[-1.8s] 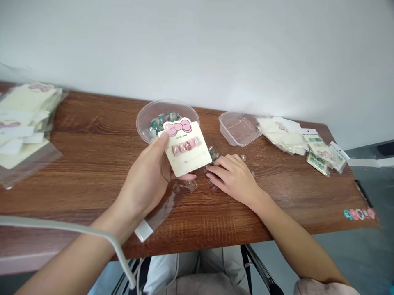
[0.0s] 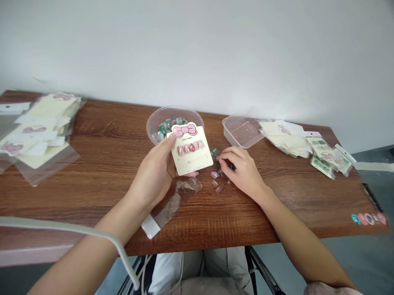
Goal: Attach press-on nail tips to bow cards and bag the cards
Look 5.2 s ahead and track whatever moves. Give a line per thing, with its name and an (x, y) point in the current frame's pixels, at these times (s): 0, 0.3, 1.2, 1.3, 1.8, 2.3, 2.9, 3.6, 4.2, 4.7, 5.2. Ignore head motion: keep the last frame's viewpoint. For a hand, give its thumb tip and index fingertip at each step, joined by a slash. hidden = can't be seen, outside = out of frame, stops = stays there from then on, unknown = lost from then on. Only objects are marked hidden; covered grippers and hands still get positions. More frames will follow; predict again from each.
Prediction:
cream card with pink bow: (191, 150) (193, 152) (197, 156) (197, 156) (200, 158) (205, 164) (202, 161) (205, 164) (210, 170) stops
large dark green nail tip: hidden hidden (226, 158) (226, 158) (232, 159) (224, 167) (231, 166) (227, 170) (207, 185) stops
left hand: (178, 134)/(191, 133) (180, 136)/(194, 134) (187, 139)/(201, 137) (187, 139)/(201, 138) (192, 142)/(204, 139) (200, 146)/(213, 148) (198, 144)/(209, 143) (200, 146)/(211, 147) (206, 153)/(216, 159) (208, 154)/(218, 159) (208, 155)/(216, 163)
right hand: (222, 160)/(217, 162) (233, 162)/(228, 164) (229, 160)/(226, 158) (229, 160)/(226, 158) (234, 163)/(233, 162) (226, 172)/(224, 167) (234, 172)/(233, 169) (229, 173)/(228, 170) (211, 185)/(208, 185) stops

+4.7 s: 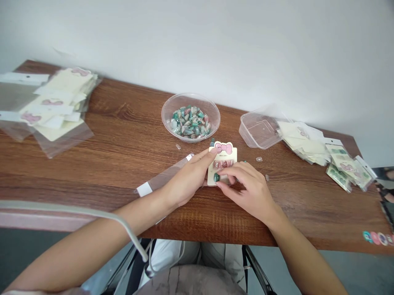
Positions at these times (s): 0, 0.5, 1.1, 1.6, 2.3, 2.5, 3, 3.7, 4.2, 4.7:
cream card with pink bow: (223, 164) (223, 164) (226, 164) (228, 163) (221, 154) stops
left hand: (224, 148)/(231, 154) (223, 149)/(229, 158) (225, 185)/(233, 163) (236, 179)/(236, 158) (228, 167)/(226, 140) (227, 170)/(226, 145) stops
right hand: (221, 179)/(218, 178) (221, 179)/(218, 180) (223, 179)/(221, 177) (224, 178)/(224, 176) (252, 163)/(249, 161) (252, 166)/(247, 165) (250, 167)/(248, 171) (251, 169)/(248, 171) (251, 172)/(245, 164) (248, 172)/(244, 170)

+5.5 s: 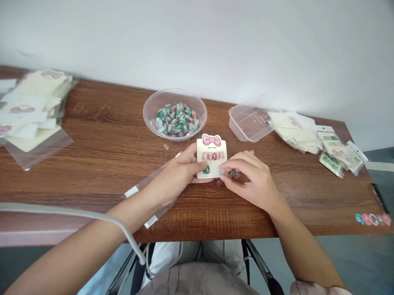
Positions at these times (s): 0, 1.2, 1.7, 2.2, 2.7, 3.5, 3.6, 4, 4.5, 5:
large dark green nail tip: (206, 170) (208, 171) (207, 169) hidden hidden (203, 160) (203, 160) hidden hidden hidden
light green nail tip: (222, 171) (213, 172) hidden hidden hidden hidden hidden hidden hidden hidden
left hand: (216, 164)/(217, 147) (220, 180)/(223, 158) (222, 176)/(225, 156) (221, 170)/(222, 152) (220, 168)/(218, 148) (219, 164)/(216, 145) stops
right hand: (223, 172)/(221, 172) (216, 174)/(216, 177) (217, 174)/(214, 173) (238, 163)/(233, 166) (238, 169)/(238, 171) (251, 158)/(251, 164) (249, 159)/(250, 165) (248, 160)/(250, 161) (246, 158)/(244, 161) (253, 160)/(252, 159)

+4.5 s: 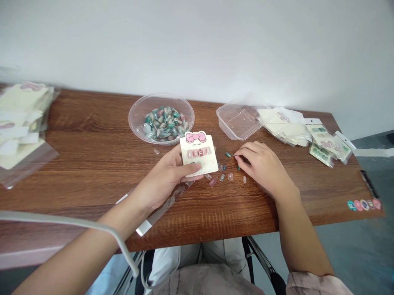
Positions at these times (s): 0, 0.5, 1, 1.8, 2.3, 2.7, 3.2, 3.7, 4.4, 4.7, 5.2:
cream card with pink bow: (199, 154) (199, 153) (199, 153) (200, 153) (200, 154) (201, 154) (200, 155) (205, 159) (205, 161) (203, 160) (201, 157)
large dark green nail tip: hidden hidden hidden hidden hidden (194, 163) (195, 165) (198, 170) (197, 172) (196, 171) (193, 167)
teal green nail tip: hidden (238, 155) (242, 151) (236, 152) (235, 152) (235, 155) (228, 155) (209, 172) (207, 172) hidden hidden
left hand: (209, 165)/(206, 147) (208, 166)/(207, 146) (209, 165)/(205, 146) (209, 165)/(207, 146) (210, 165)/(207, 145) (210, 166)/(207, 146) (211, 166)/(208, 147) (215, 173)/(210, 152) (216, 175)/(212, 156) (215, 176)/(212, 162) (212, 167)/(207, 150)
right hand: (238, 156)/(236, 160) (243, 158)/(242, 158) (245, 160)/(250, 166) (240, 152)/(240, 158) (241, 155)/(239, 158) (238, 158)/(232, 154) (231, 159)/(227, 156) (211, 173)/(210, 172) (208, 175)/(208, 175) (206, 175)/(206, 175) (242, 161)/(241, 161)

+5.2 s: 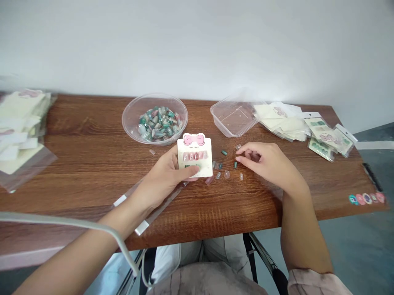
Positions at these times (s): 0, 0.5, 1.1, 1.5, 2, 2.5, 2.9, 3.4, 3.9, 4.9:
dark green nail tip with white motif: (224, 152) (224, 152) (224, 152) (224, 152) (223, 152) (224, 152) (225, 155) (225, 154) (224, 154) (207, 168)
left hand: (205, 166)/(202, 148) (206, 164)/(201, 145) (205, 163)/(199, 142) (205, 163)/(198, 143) (204, 163)/(199, 144) (204, 163)/(199, 144) (200, 155)/(199, 144) (200, 155)/(198, 143) (200, 155)/(199, 145) (202, 158)/(200, 151)
right hand: (238, 158)/(237, 158) (237, 165)/(239, 166) (237, 162)/(235, 156) (236, 160)/(236, 159) (228, 154)/(222, 148) (227, 153)/(223, 155) (226, 157)/(222, 154) (226, 156)/(223, 153) (225, 156)/(223, 156) (209, 169)/(205, 170)

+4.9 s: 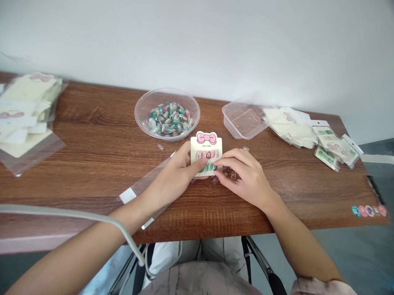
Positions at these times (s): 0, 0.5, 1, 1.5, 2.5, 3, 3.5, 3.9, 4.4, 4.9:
cream card with pink bow: (206, 155) (207, 155) (206, 155) (198, 149) (186, 137) (183, 134) (186, 137) (187, 138) (188, 139) (194, 144)
large dark green nail tip: hidden hidden (197, 167) (190, 161) (179, 150) (178, 152) (179, 154) (180, 156) (182, 155) (187, 158)
light green nail tip: (206, 169) (204, 168) (202, 166) hidden hidden (184, 150) (186, 151) (187, 152) (189, 153) (193, 157)
teal green nail tip: (211, 167) (209, 168) hidden hidden hidden (190, 147) (191, 149) (192, 151) (194, 152) (198, 156)
dark green nail tip with white motif: (215, 167) (213, 168) hidden hidden (198, 151) (195, 146) (196, 149) (197, 150) (199, 151) (203, 155)
left hand: (214, 156)/(210, 149) (213, 160)/(210, 146) (220, 170)/(214, 151) (215, 163)/(205, 145) (204, 148)/(195, 132) (195, 135)/(192, 124) (196, 138)/(193, 128) (198, 139)/(195, 129) (198, 138)/(196, 128) (200, 140)/(199, 129)
right hand: (218, 168)/(213, 169) (216, 169)/(213, 170) (215, 168)/(210, 169) (236, 159)/(234, 158) (221, 158)/(214, 156) (229, 155)/(224, 157) (235, 157)/(234, 160) (241, 155)/(238, 155) (236, 155)/(235, 157) (231, 157)/(226, 153)

